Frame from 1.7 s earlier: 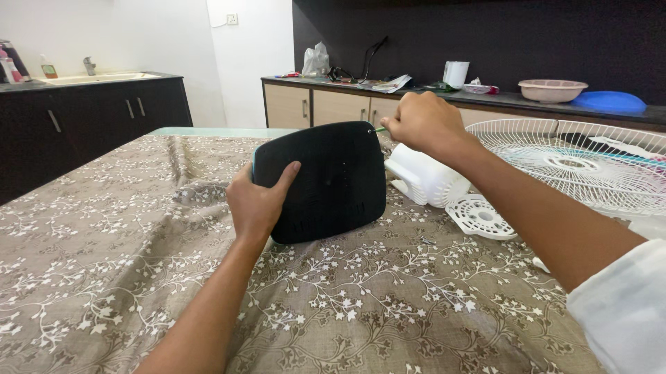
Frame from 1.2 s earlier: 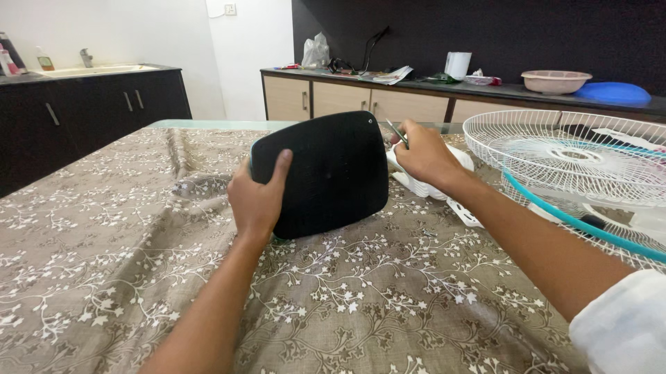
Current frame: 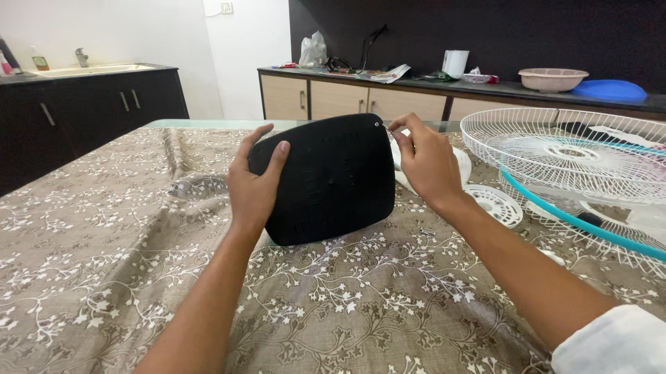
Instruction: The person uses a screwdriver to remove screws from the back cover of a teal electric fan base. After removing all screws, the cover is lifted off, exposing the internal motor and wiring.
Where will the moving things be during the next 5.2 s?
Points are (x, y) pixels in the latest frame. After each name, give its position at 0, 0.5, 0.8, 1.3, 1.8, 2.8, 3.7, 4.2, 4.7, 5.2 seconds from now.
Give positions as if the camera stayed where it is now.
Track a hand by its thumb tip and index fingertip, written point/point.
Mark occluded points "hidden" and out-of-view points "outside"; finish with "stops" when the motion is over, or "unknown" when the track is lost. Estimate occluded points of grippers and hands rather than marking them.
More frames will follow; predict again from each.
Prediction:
green-handled screwdriver: (401, 138) (406, 137) (405, 135) (405, 133) (388, 124) (383, 125) (381, 124) (384, 133) (442, 197) (430, 211)
left hand: (285, 146)/(272, 130) (286, 144)/(274, 134) (289, 147)/(275, 137) (294, 149)/(275, 135) (299, 160)/(279, 137) (299, 158)/(280, 135) stops
right hand: (396, 134)/(394, 129) (391, 134)/(389, 126) (387, 136)/(385, 130) (388, 134)/(388, 129) (395, 128)/(391, 128) (388, 132)/(391, 130) (391, 131)/(390, 126) (388, 138)/(389, 135) (425, 221)/(436, 218) (428, 239)/(429, 232)

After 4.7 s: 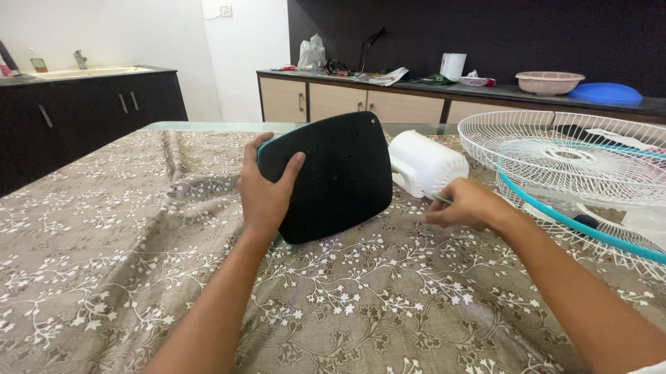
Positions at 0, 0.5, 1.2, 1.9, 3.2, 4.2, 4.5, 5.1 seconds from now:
green-handled screwdriver: (440, 198) (429, 213) (440, 204) (408, 194) (418, 209) (414, 206) (411, 203) (398, 204)
small silver screw: hidden hidden (428, 230) (390, 201) stops
right hand: (424, 223)/(434, 219) (426, 240)/(427, 233) (433, 230)/(431, 224) (393, 205)/(396, 185) (418, 217)/(412, 205) (411, 210)/(404, 196) (407, 206)/(404, 201) (403, 209)/(402, 209)

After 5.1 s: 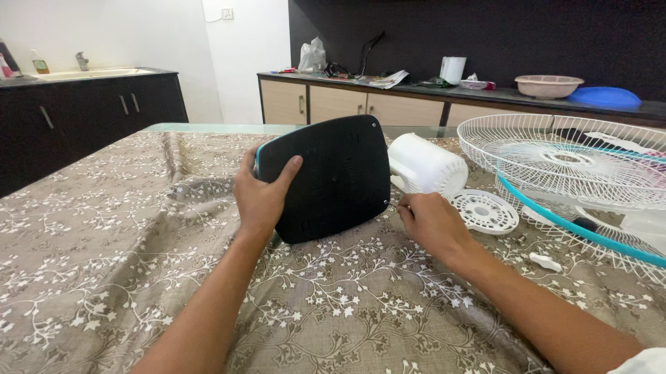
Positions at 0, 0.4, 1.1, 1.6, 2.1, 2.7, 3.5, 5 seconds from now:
green-handled screwdriver: (398, 206) (404, 211) (395, 204) (404, 207) (404, 205) (402, 210) (398, 204) (413, 205)
left hand: (299, 159)/(274, 146) (298, 160)/(273, 148) (300, 159)/(274, 148) (298, 162)/(276, 148) (296, 164)/(274, 183) (300, 160)/(281, 175) (302, 161)/(282, 178) (301, 163)/(285, 181)
right hand: (403, 211)/(401, 211) (401, 227)/(405, 202) (394, 200)/(401, 204) (403, 210)/(408, 202) (404, 210)/(410, 202) (394, 212)/(410, 206) (401, 205)/(411, 218) (404, 210)/(411, 203)

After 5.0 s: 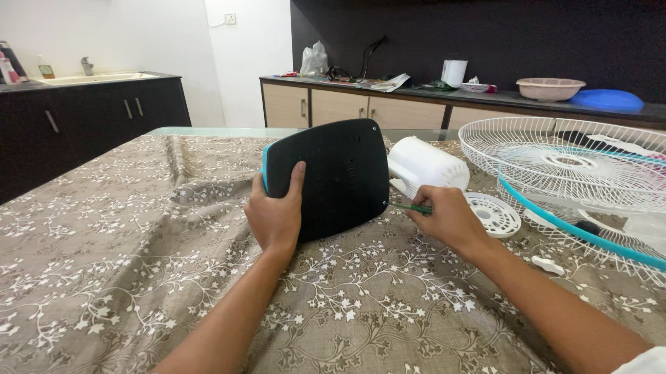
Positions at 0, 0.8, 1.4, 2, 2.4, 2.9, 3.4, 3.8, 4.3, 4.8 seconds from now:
right hand: (405, 213)/(412, 206) (400, 206)/(408, 209) (409, 213)/(418, 204) (401, 206)/(416, 220) (404, 207)/(420, 208) (409, 202)/(423, 200) (412, 206)/(423, 201) (417, 202)/(423, 195) (414, 207)/(416, 199) (412, 207)/(414, 200)

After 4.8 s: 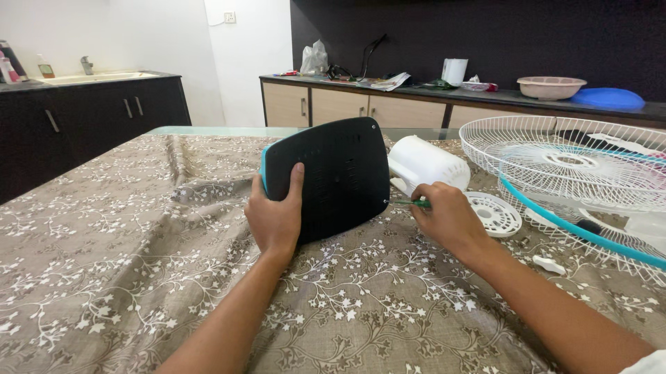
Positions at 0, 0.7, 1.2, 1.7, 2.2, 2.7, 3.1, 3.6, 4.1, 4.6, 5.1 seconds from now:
green-handled screwdriver: (415, 203) (405, 207) (409, 206) (406, 205) (410, 204) (402, 200) (412, 201) (407, 194) stops
right hand: (413, 207)/(415, 199) (402, 208)/(401, 205) (406, 213)/(408, 209) (400, 207)/(400, 206) (398, 206)/(407, 200) (402, 200)/(410, 204) (404, 201)/(407, 198) (403, 198)/(405, 192) (403, 192)/(408, 199) (401, 198)/(404, 193) (411, 202)/(403, 191)

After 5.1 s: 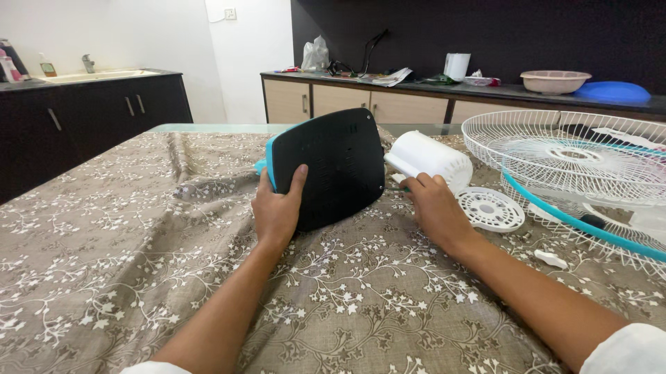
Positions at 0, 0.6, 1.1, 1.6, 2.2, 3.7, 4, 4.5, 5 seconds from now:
teal fan base with black cover: (327, 170) (325, 171) (325, 170) (325, 169) (324, 169) (325, 168) (326, 168) (341, 167) (341, 170)
green-handled screwdriver: (403, 189) (400, 188) (406, 185) (408, 191) (427, 212) (426, 216) (424, 210) (401, 197) (331, 157)
left hand: (305, 168)/(282, 172) (305, 170)/(285, 174) (305, 169)/(287, 175) (301, 170)/(282, 170) (299, 172)/(283, 173) (300, 170)/(284, 172) (300, 170)/(282, 173) (308, 172)/(299, 166) (315, 169)/(288, 164)
right hand: (412, 197)/(403, 186) (404, 189)/(399, 186) (403, 187)/(403, 189) (411, 200)/(411, 196) (417, 236)/(425, 225) (422, 241)/(418, 233) (416, 231)/(416, 224) (380, 208)/(377, 201) (313, 167)/(312, 157)

